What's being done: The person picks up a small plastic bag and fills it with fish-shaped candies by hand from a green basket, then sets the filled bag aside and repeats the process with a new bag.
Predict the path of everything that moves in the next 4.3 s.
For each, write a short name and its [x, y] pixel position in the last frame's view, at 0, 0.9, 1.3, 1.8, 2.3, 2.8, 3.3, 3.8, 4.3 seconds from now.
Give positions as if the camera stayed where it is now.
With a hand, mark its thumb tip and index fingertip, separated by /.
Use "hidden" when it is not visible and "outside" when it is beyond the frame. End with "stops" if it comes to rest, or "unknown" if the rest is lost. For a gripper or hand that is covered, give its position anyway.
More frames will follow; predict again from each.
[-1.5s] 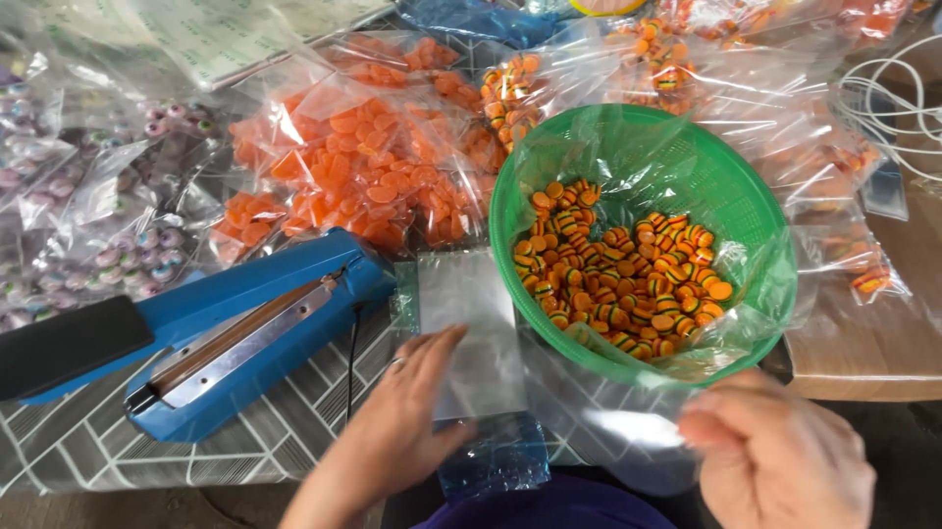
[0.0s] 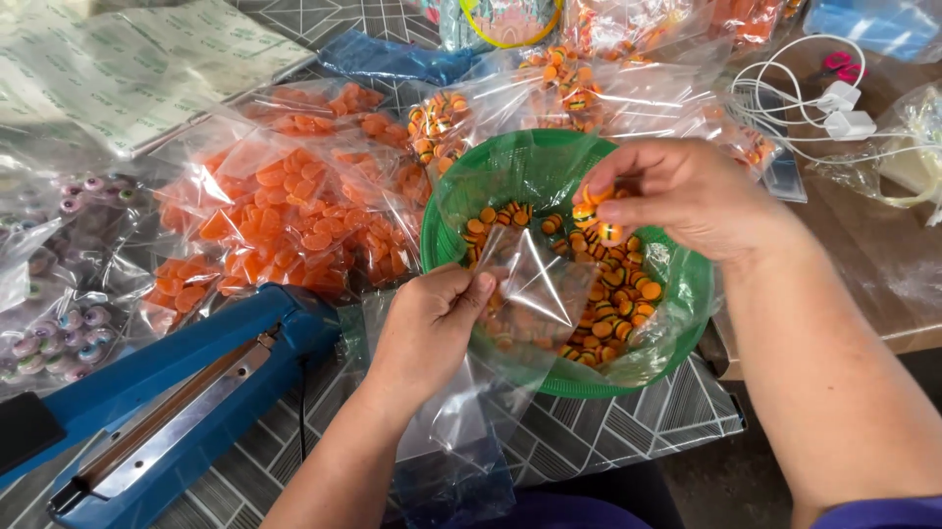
small clear plastic bag: [533, 289] [564, 310] [561, 284] [539, 277] [537, 274] [542, 272] [548, 278] [540, 272] [548, 246]
bunch of orange striped candies: [599, 215] [586, 294] [561, 318] [534, 301] [531, 300] [534, 301] [540, 303] [534, 299] hidden
bunch of orange striped candies: hidden hidden hidden hidden hidden [622, 189] [564, 189] [542, 218] [573, 189]
left hand: [491, 276]/[481, 322] [572, 328]/[550, 226] [560, 356]/[574, 284] [537, 328]/[540, 260] [538, 327]/[540, 260] [538, 327]/[546, 262] [545, 331]/[548, 259] [539, 317]/[552, 253] [550, 282]/[552, 200]
right hand: [601, 219]/[592, 189] [560, 264]/[572, 280] [571, 191]/[553, 165] [584, 261]/[560, 252] [615, 230]/[566, 238] [620, 200]/[612, 170] [584, 197]/[558, 176] [562, 202]/[546, 208] [588, 162]/[566, 176]

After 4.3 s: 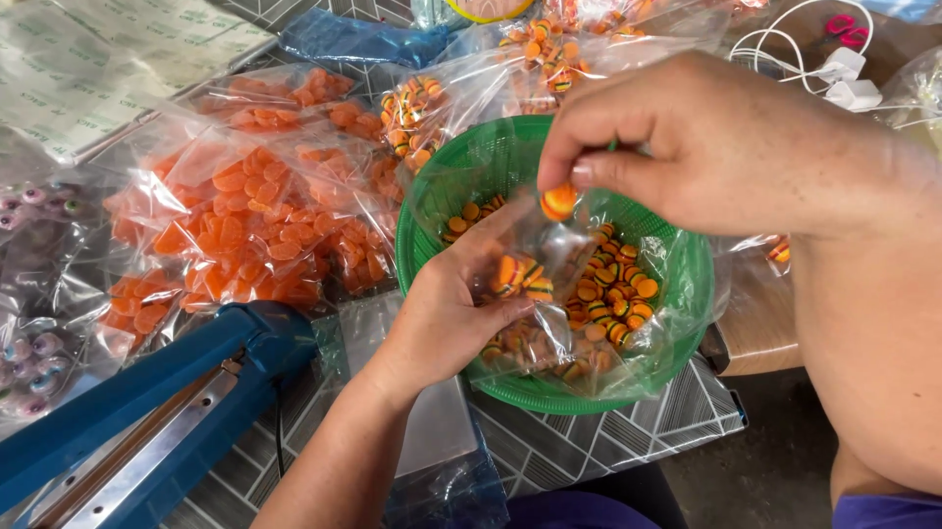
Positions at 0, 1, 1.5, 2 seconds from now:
small clear plastic bag: [533, 262] [509, 267] stops
bunch of orange striped candies: hidden hidden [562, 189] [570, 237]
left hand: [537, 301]/[535, 209] [505, 318]/[504, 251] stops
right hand: [574, 170]/[549, 187] [536, 245]/[540, 238] [563, 198]/[550, 178] [572, 259]/[540, 253]

